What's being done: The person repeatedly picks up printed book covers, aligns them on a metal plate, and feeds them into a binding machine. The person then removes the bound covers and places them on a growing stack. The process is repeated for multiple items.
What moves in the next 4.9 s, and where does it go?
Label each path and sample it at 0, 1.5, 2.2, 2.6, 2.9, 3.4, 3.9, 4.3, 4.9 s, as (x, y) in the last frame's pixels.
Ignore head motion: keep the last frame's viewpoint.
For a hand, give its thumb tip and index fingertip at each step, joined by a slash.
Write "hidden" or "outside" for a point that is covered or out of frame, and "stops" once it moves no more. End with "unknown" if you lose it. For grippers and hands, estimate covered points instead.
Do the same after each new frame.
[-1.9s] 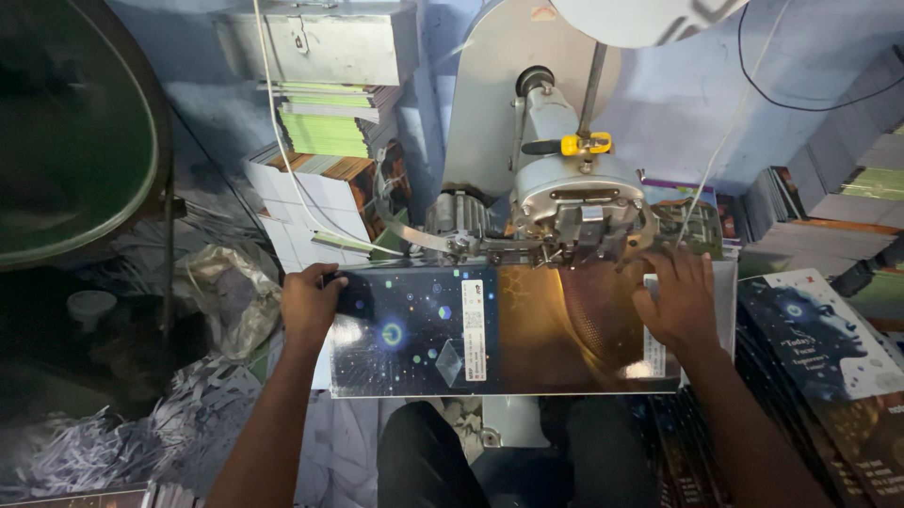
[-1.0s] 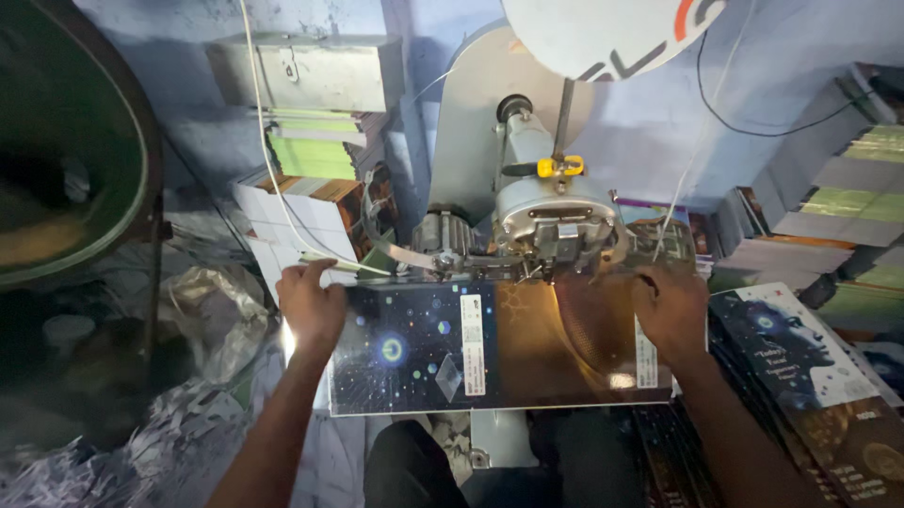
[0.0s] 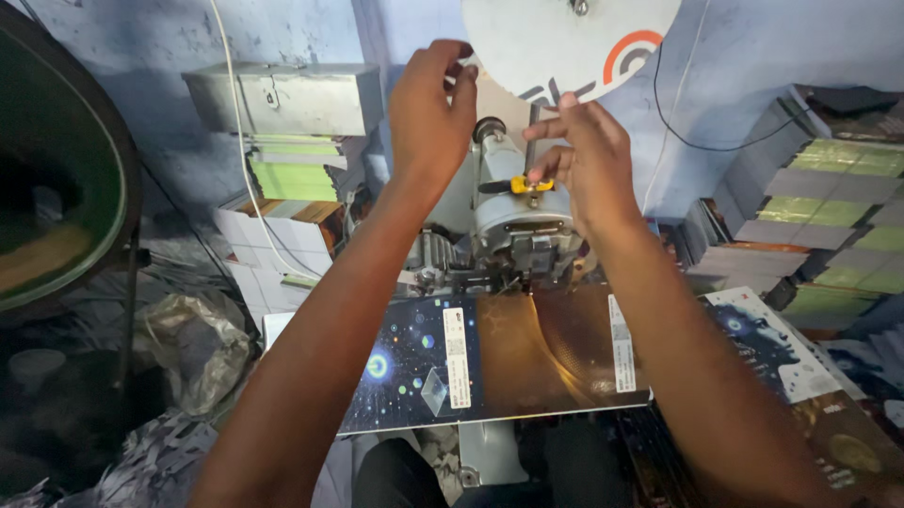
blue and brown printed book cover: (479, 357) (479, 357) (479, 357) (476, 360) (479, 359) (489, 357) (505, 355) (508, 356) (548, 352)
round white wire spool: (572, 34) (570, 37) (552, 81) stops
left hand: (470, 69)/(465, 51) (422, 60)/(421, 52) (339, 218)/(329, 197) (346, 303)/(343, 296) (342, 331)/(325, 310) (358, 335)/(337, 310) (372, 336)/(350, 310) (375, 337)/(352, 307) (412, 338)/(396, 320)
right hand: (573, 99)/(554, 117) (631, 68)/(638, 79) (596, 254)/(593, 253) (596, 285)/(592, 285) (556, 311)/(557, 289) (574, 323)/(565, 288) (587, 317)/(583, 287) (577, 312)/(580, 285) (548, 315)/(555, 286)

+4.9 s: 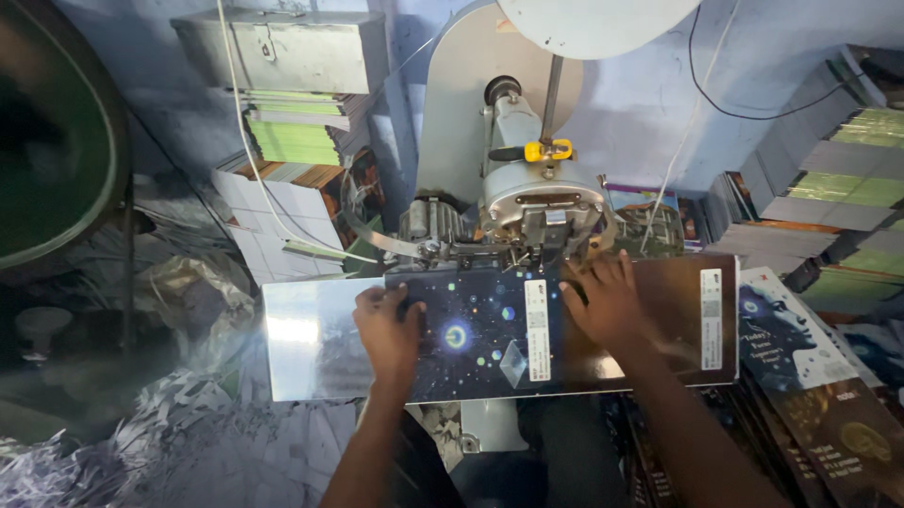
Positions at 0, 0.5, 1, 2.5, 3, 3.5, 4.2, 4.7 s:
blue and brown printed book cover: (561, 327) (567, 328) (583, 327) (640, 323) (670, 319) (677, 322) (678, 321) (734, 319)
left hand: (419, 307)/(403, 288) (425, 306)/(408, 287) (440, 308)/(426, 288) (486, 306)/(487, 289) (502, 315)/(506, 290) (509, 319)/(512, 292) (510, 320)/(516, 290) (512, 320)/(518, 287)
right hand: (562, 288)/(571, 258) (569, 288)/(576, 259) (546, 292)/(552, 257) (546, 295)/(554, 264) (562, 292)/(571, 257) (569, 293)/(577, 258) (660, 304)/(640, 250) (710, 292)/(698, 269)

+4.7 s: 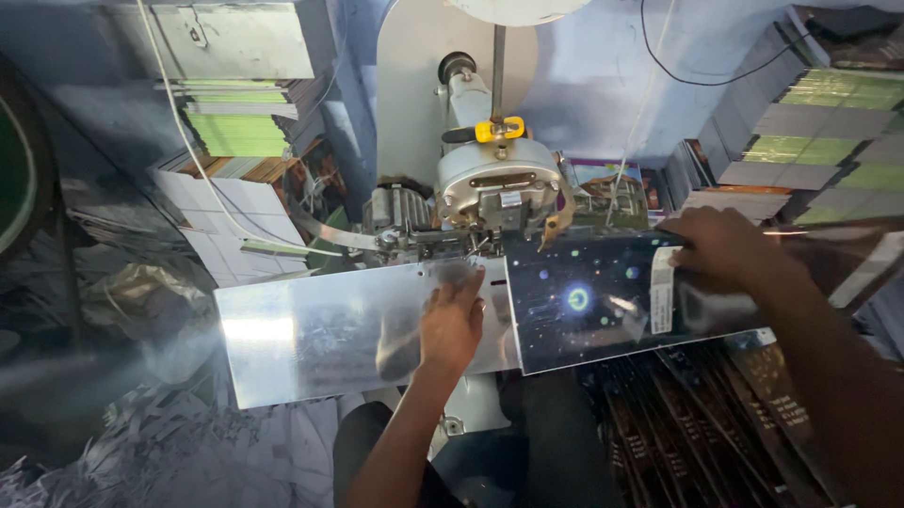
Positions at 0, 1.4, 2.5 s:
blue and brown printed book cover: (692, 289) outside (776, 354)
left hand: (478, 305)/(482, 272) (487, 307)/(489, 272) (473, 326)/(475, 293)
right hand: (671, 263)/(659, 241) outside (566, 314)/(562, 277)

